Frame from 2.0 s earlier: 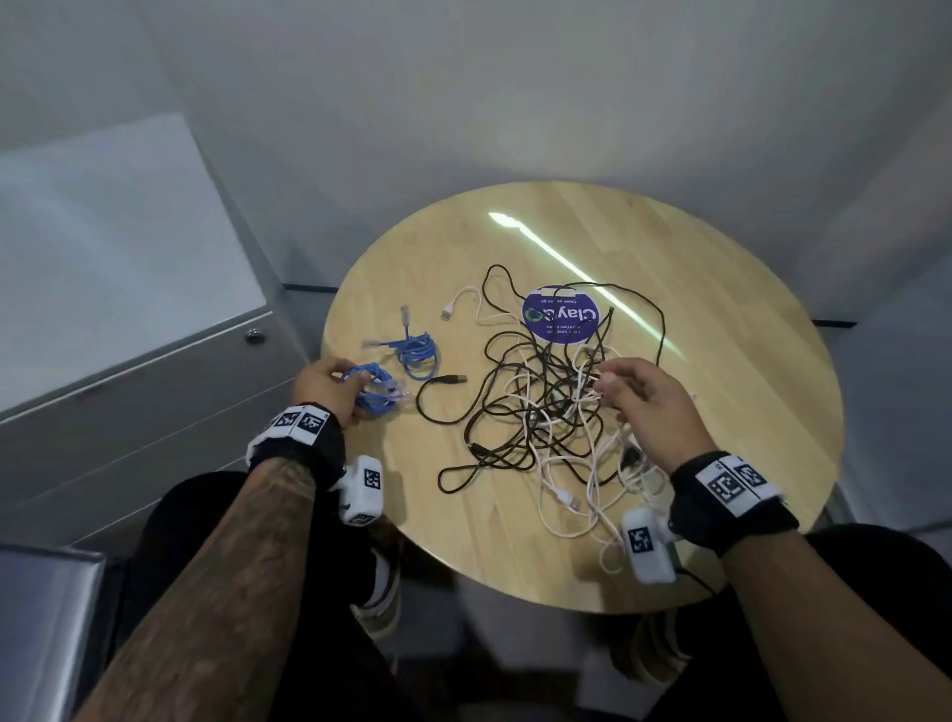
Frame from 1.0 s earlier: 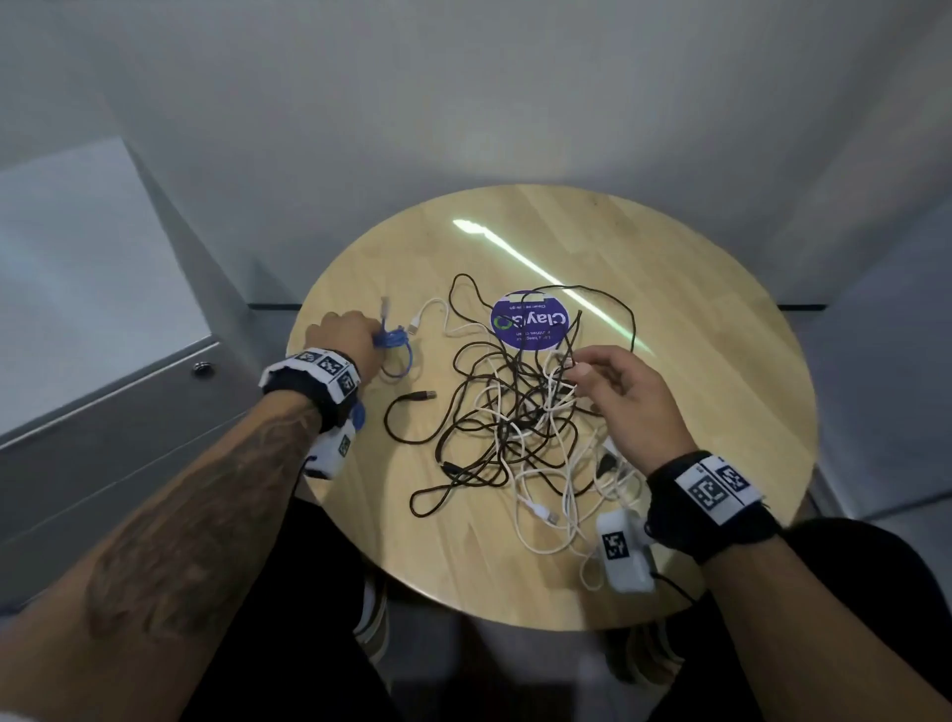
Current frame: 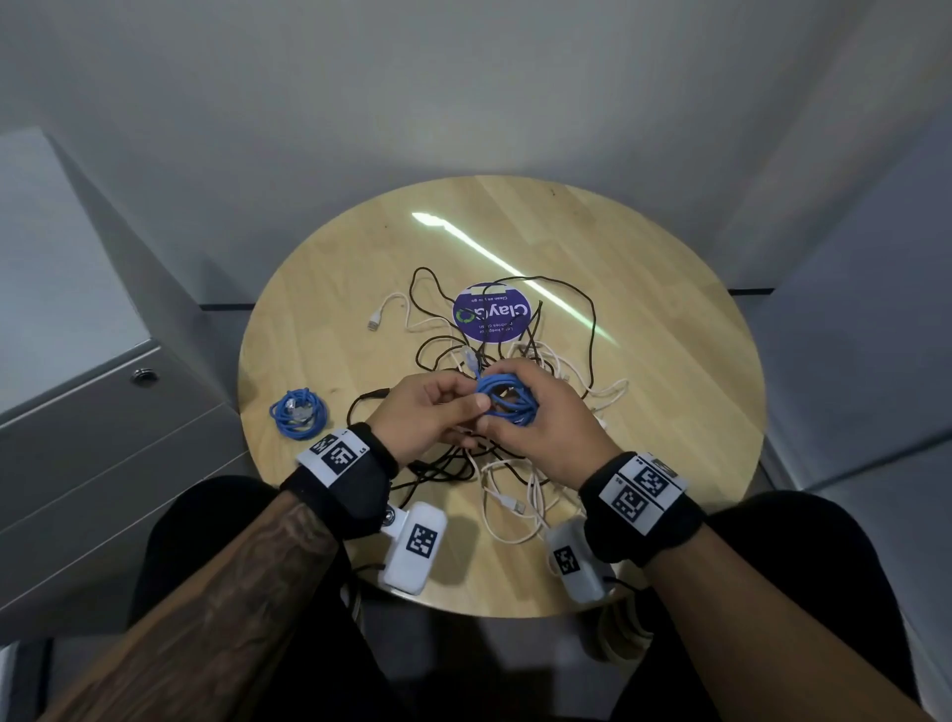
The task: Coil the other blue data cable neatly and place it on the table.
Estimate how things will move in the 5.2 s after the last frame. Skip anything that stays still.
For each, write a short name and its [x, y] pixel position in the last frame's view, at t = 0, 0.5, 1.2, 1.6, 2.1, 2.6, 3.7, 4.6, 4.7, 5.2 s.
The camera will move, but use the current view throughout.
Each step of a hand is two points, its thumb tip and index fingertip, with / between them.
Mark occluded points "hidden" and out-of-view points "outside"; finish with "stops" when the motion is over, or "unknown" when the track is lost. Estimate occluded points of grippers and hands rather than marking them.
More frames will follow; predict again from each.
blue data cable coil: [506, 397] [491, 396] [491, 402] [489, 399] [489, 404] [502, 368] [483, 407] [472, 386] stops
left hand: [484, 401]/[486, 402] [478, 383]/[468, 390] [476, 401]/[461, 404] [474, 388]/[466, 393] [474, 396]/[464, 396] [476, 368]/[487, 382] [467, 390]/[474, 367] [439, 376]/[452, 355] [450, 378]/[465, 358] [453, 369]/[458, 369]
right hand: [479, 420]/[486, 376] [495, 401]/[489, 358] [501, 386]/[497, 377] [494, 392]/[499, 385] [511, 376]/[494, 376] [506, 379]/[516, 363] [494, 394]/[488, 390] [547, 352]/[532, 361] [557, 347]/[541, 356] [544, 341]/[542, 333]

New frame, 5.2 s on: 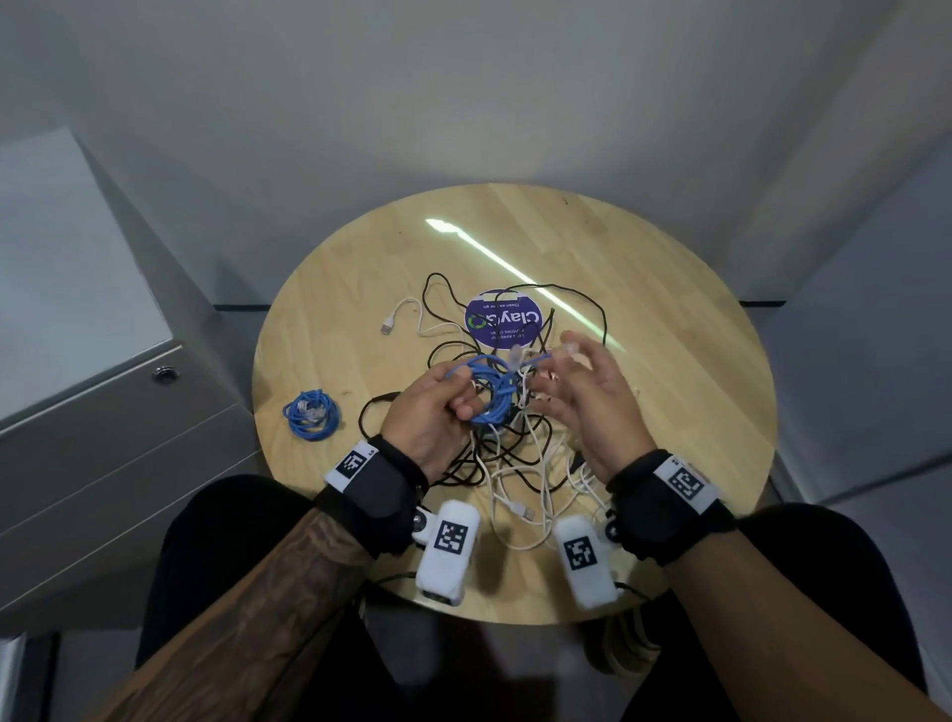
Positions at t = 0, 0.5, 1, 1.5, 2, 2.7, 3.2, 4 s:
blue data cable coil: [491, 389] [491, 393] [492, 406] [510, 418] [485, 403] [472, 392] [471, 393] [480, 404]
left hand: [466, 374]/[472, 374] [476, 396]/[493, 378] [484, 390]/[490, 394] [497, 394]/[494, 410] [477, 382]/[489, 386] [465, 371]/[464, 366] [457, 375]/[464, 377] [478, 381]/[482, 388]
right hand: [557, 348]/[556, 340] [515, 397]/[507, 367] [485, 408]/[499, 385] [569, 339]/[561, 361] [495, 415]/[491, 386] [533, 374]/[552, 408] [522, 374]/[508, 396] [496, 426]/[497, 423]

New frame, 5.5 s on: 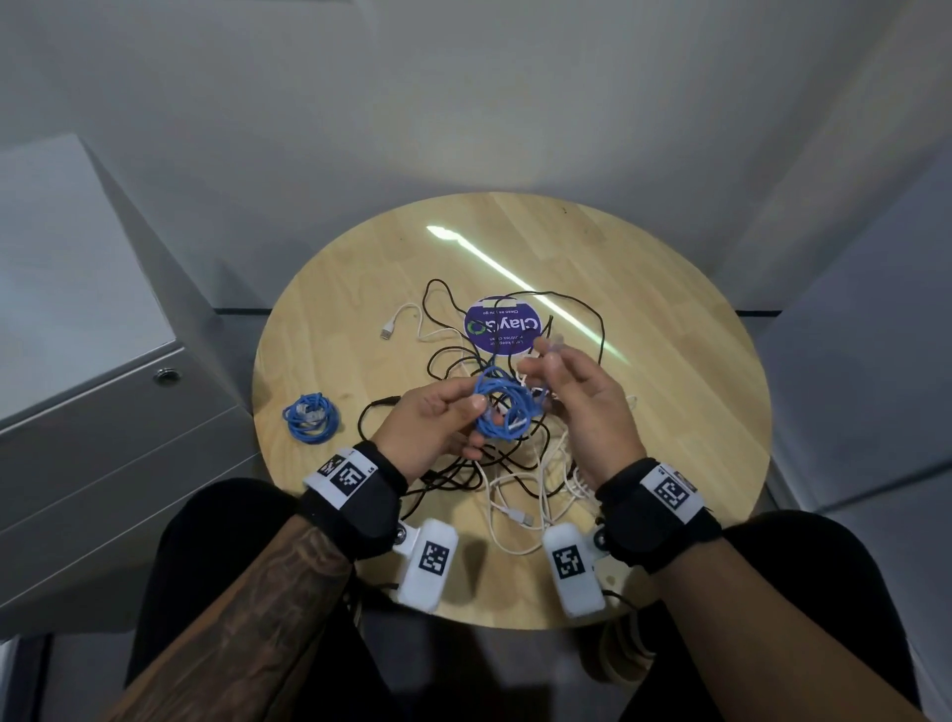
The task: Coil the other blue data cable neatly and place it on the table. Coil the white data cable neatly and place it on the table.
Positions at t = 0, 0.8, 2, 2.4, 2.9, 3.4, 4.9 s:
blue data cable coil: [504, 406] [503, 413] [339, 356] stops
white data cable: [419, 325] [419, 325] [419, 325] [423, 323] [426, 319] [448, 327] outside
left hand: [482, 398]/[499, 384] [485, 401]/[498, 382] [317, 348]/[311, 351] [402, 325]/[405, 319] [422, 348]/[414, 345] [437, 344]/[432, 339] outside
right hand: [549, 356]/[536, 346] [504, 407]/[506, 382] [538, 398]/[543, 399] [531, 397]/[531, 392] [511, 363]/[508, 355] [501, 350]/[501, 345] outside/[576, 34]

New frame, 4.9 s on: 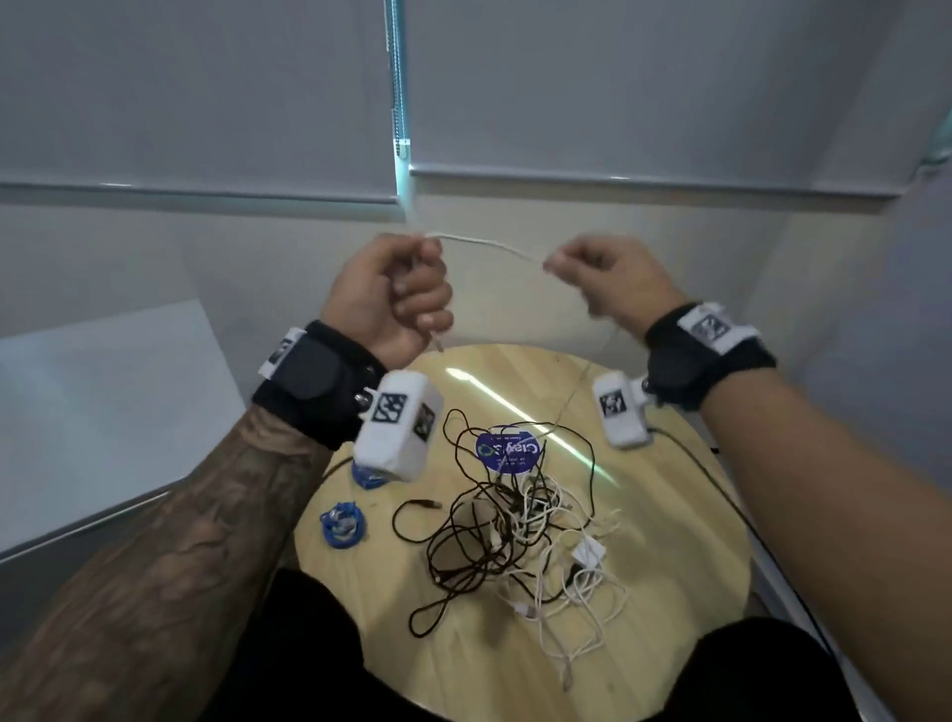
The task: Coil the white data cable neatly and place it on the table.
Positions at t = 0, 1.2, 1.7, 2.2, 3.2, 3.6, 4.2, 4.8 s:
white data cable: [488, 244] [544, 363] [489, 361] [550, 347] [524, 370] [515, 270] [561, 293] [476, 386]
left hand: [426, 250]/[427, 260] [497, 378]/[512, 402] [456, 296]/[471, 290] [538, 340]/[539, 379] [505, 322]/[501, 345] [450, 205]/[453, 223] [526, 306]/[530, 336] [462, 350]/[479, 357]
right hand: [550, 257]/[550, 270] [578, 330]/[570, 339] [509, 404]/[497, 413] [555, 331]/[549, 334] [510, 451]/[510, 448] [535, 500]/[539, 497] [598, 258]/[581, 285] [505, 420]/[506, 436]

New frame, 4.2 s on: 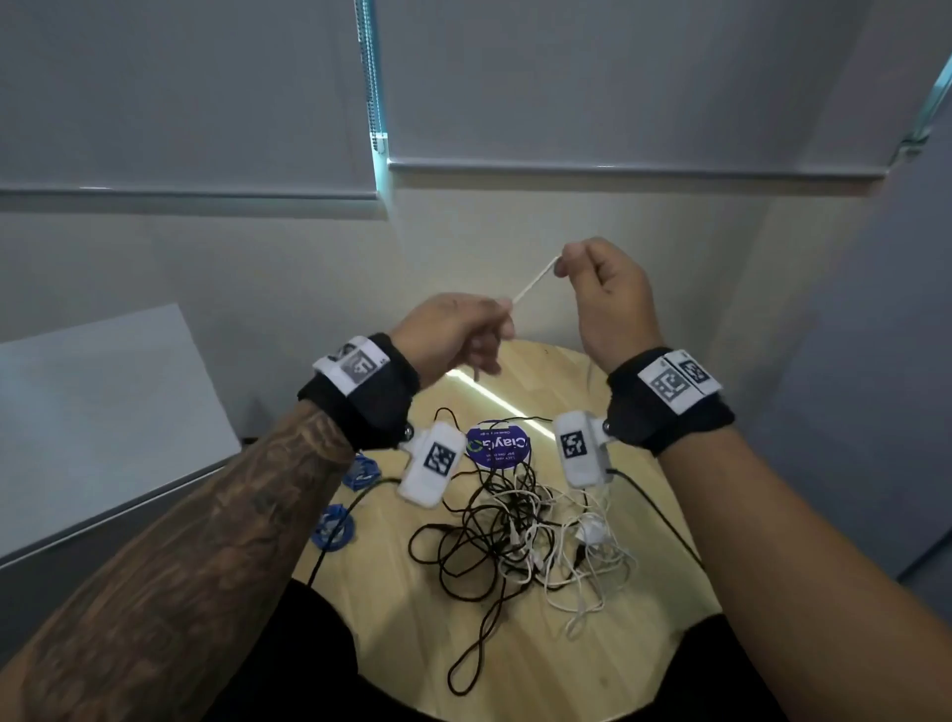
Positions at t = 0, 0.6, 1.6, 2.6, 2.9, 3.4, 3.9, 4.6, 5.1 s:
white data cable: [533, 284] [448, 383] [452, 429] [490, 531] [488, 575] [493, 598] [503, 607] stops
left hand: [501, 299]/[506, 330] [441, 346]/[458, 352] [444, 389]/[463, 394] [498, 512]/[499, 534] [499, 554]/[497, 578] [492, 565]/[496, 591] [494, 583]/[494, 598] [489, 595]/[494, 591] [495, 606]/[507, 587]
right hand: [573, 247]/[557, 275] [484, 417]/[485, 432] [477, 485]/[490, 501] [503, 542]/[499, 541] [499, 581]/[495, 583] [506, 598]/[496, 599] [545, 544]/[532, 546] [521, 595]/[519, 585] [518, 599]/[515, 588]

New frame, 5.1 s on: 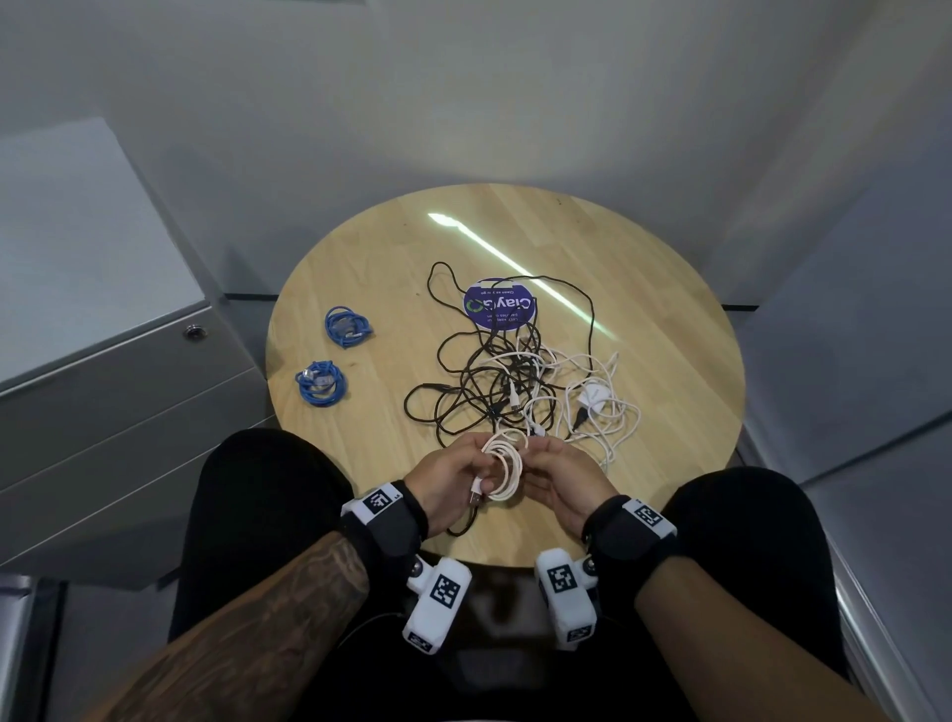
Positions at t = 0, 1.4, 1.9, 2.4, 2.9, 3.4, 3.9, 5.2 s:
white data cable: [501, 466] [480, 454] [490, 454] [483, 448] [489, 457] [485, 456] [479, 450] [497, 312]
left hand: [494, 463]/[506, 446] [502, 435]/[486, 458] [498, 434]/[484, 448] [477, 434]/[485, 439] [486, 438]/[492, 440] [479, 439]/[482, 426] [474, 425]/[476, 433] [493, 341]/[491, 307]
right hand: [516, 456]/[513, 447] [496, 434]/[496, 431] [529, 393]/[511, 405] [541, 399]/[527, 401] [505, 445]/[494, 452] [489, 472]/[489, 475] [498, 447]/[482, 433] [517, 306]/[510, 314]

